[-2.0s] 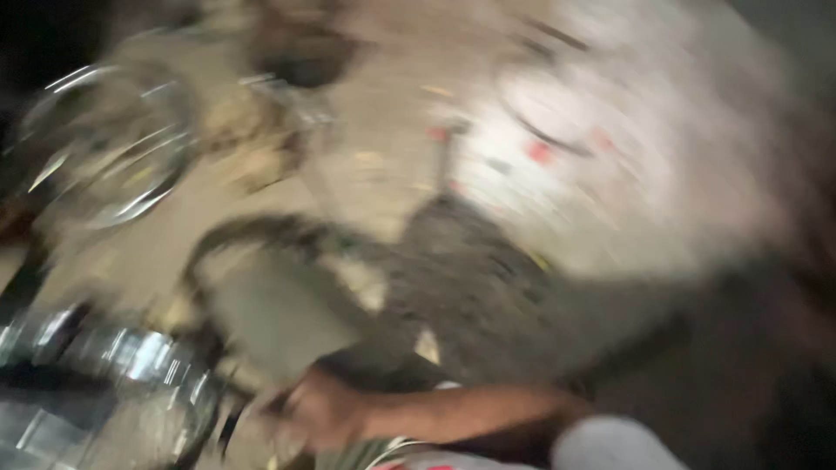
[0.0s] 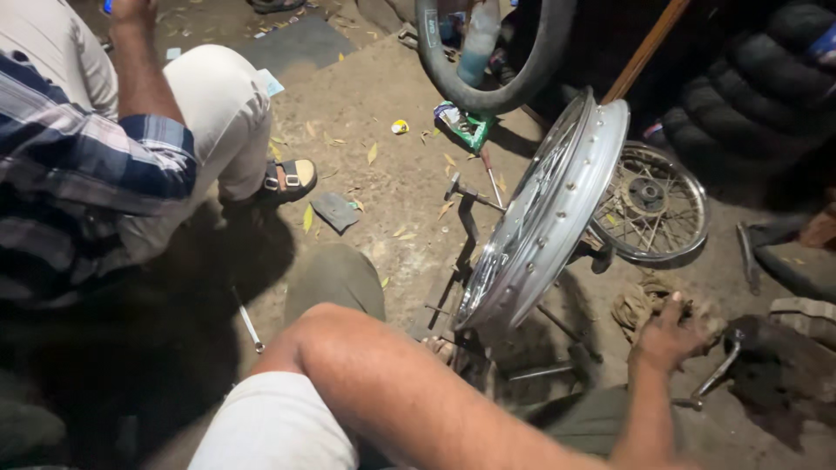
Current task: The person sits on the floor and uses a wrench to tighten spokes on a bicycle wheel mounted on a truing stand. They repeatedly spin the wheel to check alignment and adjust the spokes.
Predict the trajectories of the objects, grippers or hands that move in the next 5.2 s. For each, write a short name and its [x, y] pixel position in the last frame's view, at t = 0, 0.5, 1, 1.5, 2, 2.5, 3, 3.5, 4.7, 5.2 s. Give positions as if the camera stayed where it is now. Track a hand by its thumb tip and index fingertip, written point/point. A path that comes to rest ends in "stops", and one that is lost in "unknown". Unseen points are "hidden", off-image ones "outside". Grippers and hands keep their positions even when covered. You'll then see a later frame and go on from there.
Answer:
silver spoked wheel with wide rim: [546, 215] [549, 220] [543, 225] [546, 232] [545, 229] [547, 233] [548, 235] [551, 235] [548, 230] [545, 231]
small metal spoke wrench: hidden [655, 292] [609, 274] [607, 276] [606, 291] hidden hidden hidden hidden hidden
right hand: [677, 290]/[701, 290] [642, 272]/[644, 281] [605, 263]/[601, 269] [606, 265]/[601, 267] [595, 284]/[596, 278] [534, 315]/[543, 301] [539, 314]/[548, 295] [543, 314]/[551, 298] [539, 320]/[538, 310] [538, 317]/[536, 309]

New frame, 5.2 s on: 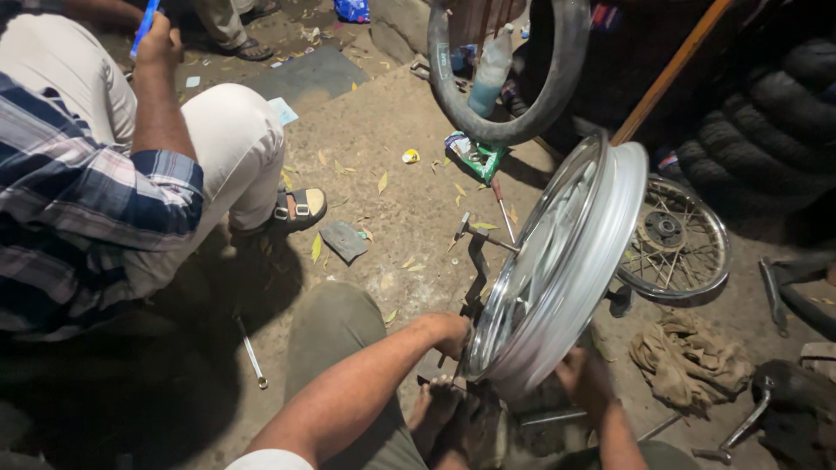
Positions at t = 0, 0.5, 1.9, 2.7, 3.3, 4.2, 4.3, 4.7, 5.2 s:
left hand: [456, 360]/[457, 349] [458, 362]/[462, 350] [354, 131]/[367, 94] [462, 326]/[466, 310] [416, 202]/[407, 186] [456, 247]/[451, 237] [456, 254]/[451, 244] [461, 269]/[457, 263] [471, 274]/[464, 268]
right hand: [551, 359]/[548, 349] [527, 370]/[522, 349] [550, 363]/[545, 348] [559, 357]/[557, 339] [549, 358]/[544, 345] [548, 353]/[546, 335] [547, 352]/[543, 337] [527, 363]/[525, 342] [518, 369]/[514, 350]

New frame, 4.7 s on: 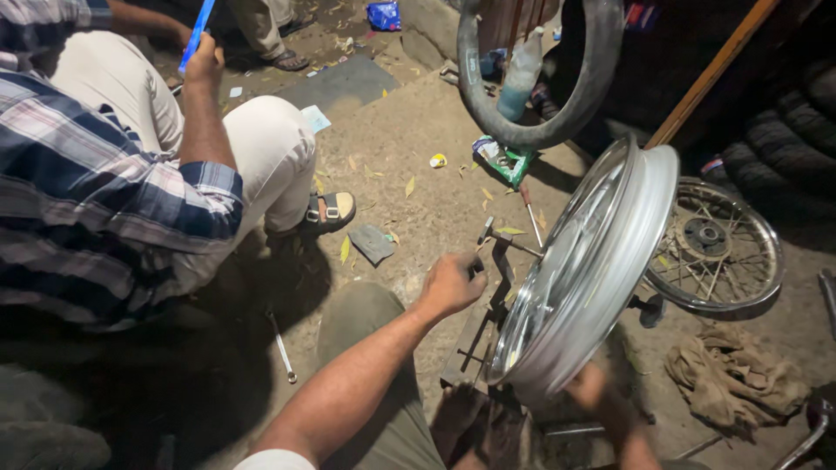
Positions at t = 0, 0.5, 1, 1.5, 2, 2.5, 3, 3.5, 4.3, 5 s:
silver spoked wheel with wide rim: [585, 268] [585, 269] [587, 270] [588, 270] [590, 270] [593, 265] [595, 265] [598, 265] [600, 269] [501, 324]
left hand: [482, 275]/[479, 269] [492, 280]/[485, 274] [462, 241]/[440, 202] [481, 276]/[469, 243] [487, 294]/[481, 273] [490, 302]/[485, 282] [495, 312]/[490, 286] [392, 209]/[416, 217] [486, 347]/[485, 316] [468, 349]/[469, 332]
right hand: [550, 371]/[549, 350] [541, 377]/[538, 358] [548, 391]/[541, 359] [528, 389]/[526, 351] [527, 388]/[519, 362] [529, 385]/[520, 358] [529, 383]/[521, 360] [525, 386]/[518, 363] [535, 386]/[525, 363] [528, 421]/[531, 404]

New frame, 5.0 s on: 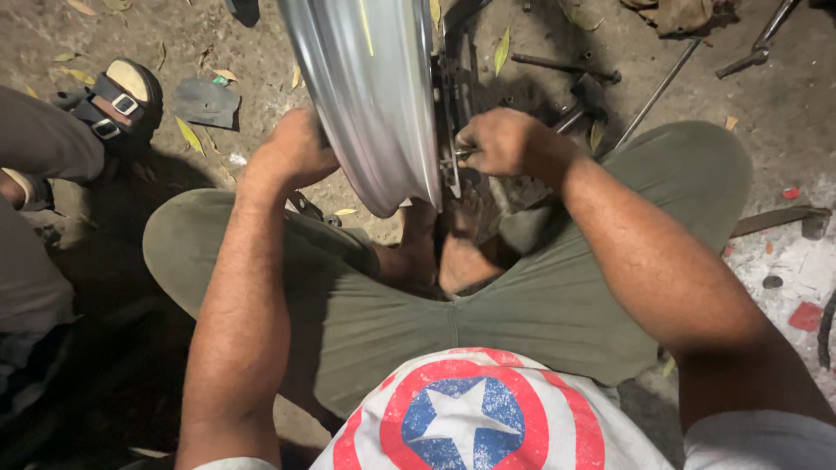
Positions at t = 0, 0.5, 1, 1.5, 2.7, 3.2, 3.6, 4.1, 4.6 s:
silver spoked wheel with wide rim: [372, 85] [369, 87] outside outside outside outside outside stops
left hand: [354, 145]/[347, 122] [350, 150]/[340, 127] [365, 134]/[355, 99] [370, 128]/[353, 91] [404, 210]/[395, 168] [410, 186]/[396, 165] [411, 185]/[398, 169] [412, 185]/[400, 167] [403, 181]/[401, 168]
right hand: [464, 168]/[462, 147] [462, 166]/[463, 146] [457, 145]/[442, 133] [459, 141]/[441, 120] [463, 134]/[442, 118] [465, 131]/[449, 114] [469, 130]/[454, 117] [467, 130]/[453, 112] [464, 132]/[447, 116]

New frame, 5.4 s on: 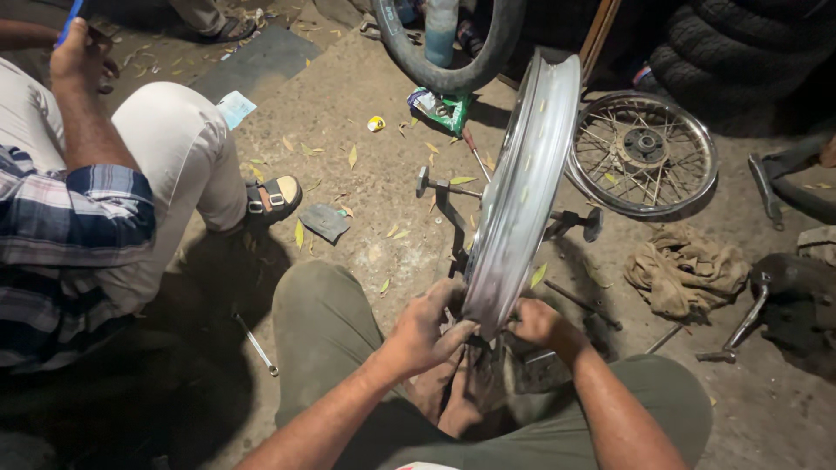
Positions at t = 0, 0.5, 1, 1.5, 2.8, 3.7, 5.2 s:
silver spoked wheel with wide rim: [522, 196] [523, 195] [523, 193] [523, 193] [452, 255] [453, 248] [526, 187]
left hand: [473, 326]/[465, 294] [470, 325]/[465, 293] [472, 327]/[466, 295] [472, 320]/[468, 299] [430, 354]/[426, 347] [442, 348]/[440, 332] [461, 326]/[471, 300]
right hand: [501, 326]/[494, 311] [505, 327]/[493, 311] [503, 326]/[494, 312] [503, 328]/[495, 314] [499, 339]/[505, 329] [502, 336]/[505, 322] [518, 324]/[517, 313]

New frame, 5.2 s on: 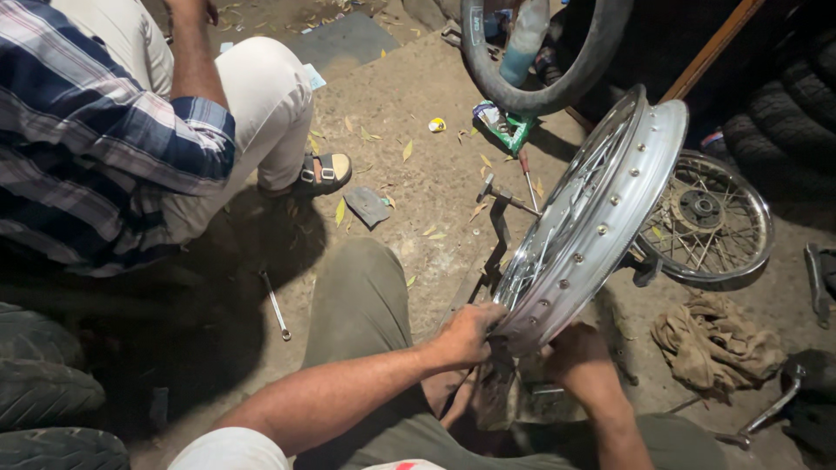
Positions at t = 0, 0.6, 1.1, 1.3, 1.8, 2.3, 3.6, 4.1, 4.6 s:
silver spoked wheel with wide rim: [590, 222] [590, 221] [591, 222] [593, 221] [598, 219] [590, 220] [501, 266] [506, 298] [601, 319]
small metal spoke wrench: hidden hidden hidden hidden hidden hidden [650, 336] [570, 345] hidden
left hand: [491, 341]/[508, 318] [491, 345]/[509, 324] [493, 346]/[512, 322] [492, 345]/[509, 327] [490, 352]/[510, 333] [505, 339]/[517, 320] [458, 304]/[460, 288] [459, 327]/[467, 316] [464, 334]/[470, 327]
right hand: [545, 354]/[546, 343] [530, 341]/[516, 324] [556, 349]/[555, 322] [554, 351]/[556, 329] [546, 359]/[548, 334] [597, 349]/[596, 331] [623, 358]/[637, 335] [560, 351]/[571, 354] [570, 357]/[578, 356]

